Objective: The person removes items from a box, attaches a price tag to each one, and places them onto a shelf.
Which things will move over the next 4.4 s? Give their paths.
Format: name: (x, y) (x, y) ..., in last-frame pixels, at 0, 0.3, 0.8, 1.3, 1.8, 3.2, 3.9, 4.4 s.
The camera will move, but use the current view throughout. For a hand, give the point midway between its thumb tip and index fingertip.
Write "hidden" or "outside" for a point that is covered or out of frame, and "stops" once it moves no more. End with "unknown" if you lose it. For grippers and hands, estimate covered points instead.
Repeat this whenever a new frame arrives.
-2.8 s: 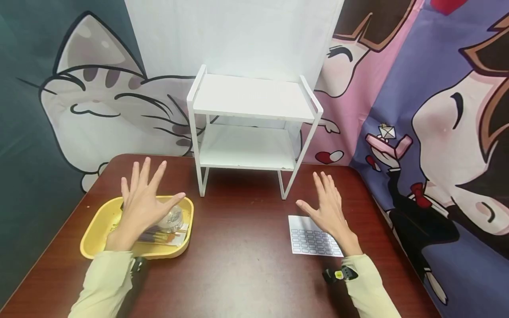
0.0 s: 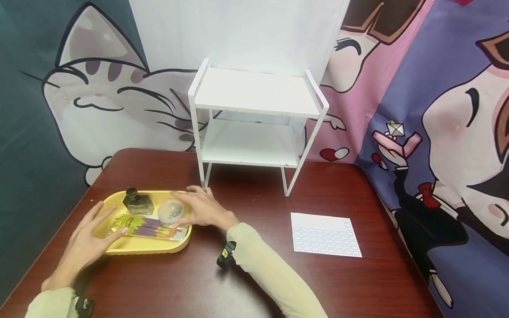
small round clear plastic container: (171, 213) (171, 213) (171, 213) (167, 213) (167, 214) (223, 211) (239, 224) (238, 223)
right hand: (169, 211) (167, 211) (161, 214) (159, 213) (160, 212) (216, 211) (234, 224) (255, 215)

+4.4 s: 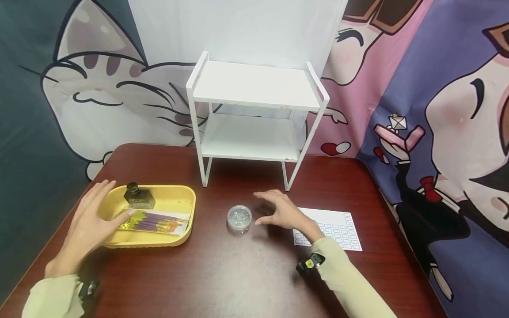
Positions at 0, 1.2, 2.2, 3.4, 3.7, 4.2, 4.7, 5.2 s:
white sheet of blue-bordered price stickers: (326, 229) (326, 229) (326, 229) (325, 230) (326, 231) (327, 230) (321, 221) (304, 217)
left hand: (122, 199) (280, 227) (301, 253) unknown
right hand: (255, 210) (332, 217) (334, 221) (339, 230) (346, 226) (350, 225) (343, 210) (329, 199)

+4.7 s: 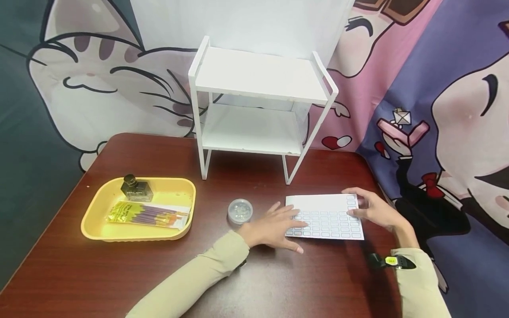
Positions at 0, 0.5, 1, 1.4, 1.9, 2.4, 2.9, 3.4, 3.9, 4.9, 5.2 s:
white sheet of blue-bordered price stickers: (324, 217) (308, 214) (295, 211) (288, 201) (283, 203) (274, 211) (274, 215) stops
left hand: (306, 240) (300, 197) (284, 188) (275, 180) (273, 180) (282, 170) (283, 174) stops
right hand: (346, 205) (333, 195) (321, 188) (322, 186) (312, 184) (300, 189) (300, 190) stops

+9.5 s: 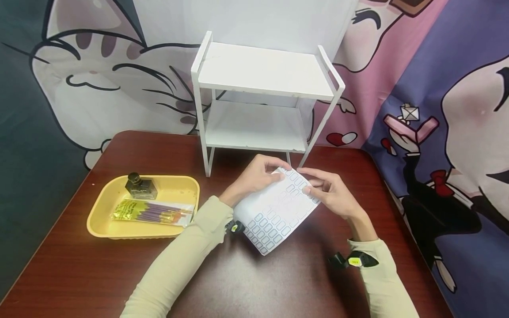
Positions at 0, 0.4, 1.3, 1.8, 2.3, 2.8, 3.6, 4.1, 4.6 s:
white sheet of blue-bordered price stickers: (275, 210) (275, 211) (273, 209) (273, 209) (274, 209) (274, 210) (315, 209) (324, 221) (325, 224)
left hand: (287, 173) (287, 173) (287, 174) (288, 174) (288, 173) (287, 169) (282, 171) (280, 171) (274, 173)
right hand: (301, 182) (301, 182) (299, 182) (298, 183) (297, 183) (297, 183) (341, 191) (350, 207) (351, 214)

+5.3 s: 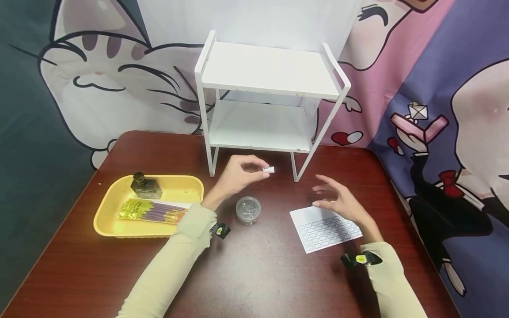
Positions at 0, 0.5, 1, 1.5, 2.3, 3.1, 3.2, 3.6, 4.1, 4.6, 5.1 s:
small round clear plastic container: (248, 210) (248, 210) (248, 210) (252, 210) (268, 179) (270, 177) (271, 177) (271, 176) (269, 176) (269, 178) (270, 181)
small white price tag sticker: (269, 170) (258, 177) (249, 176) (253, 178) (261, 186) (263, 184) (263, 184) (263, 184) (262, 184) (262, 186) (264, 189)
left hand: (267, 172) (258, 178) (249, 177) (252, 179) (260, 186) (261, 183) (261, 183) (260, 182) (259, 183) stops
right hand: (315, 192) (266, 202) (250, 210) (250, 211) (265, 181) (268, 177) (268, 177) (268, 177) (266, 177) (266, 180) (267, 183)

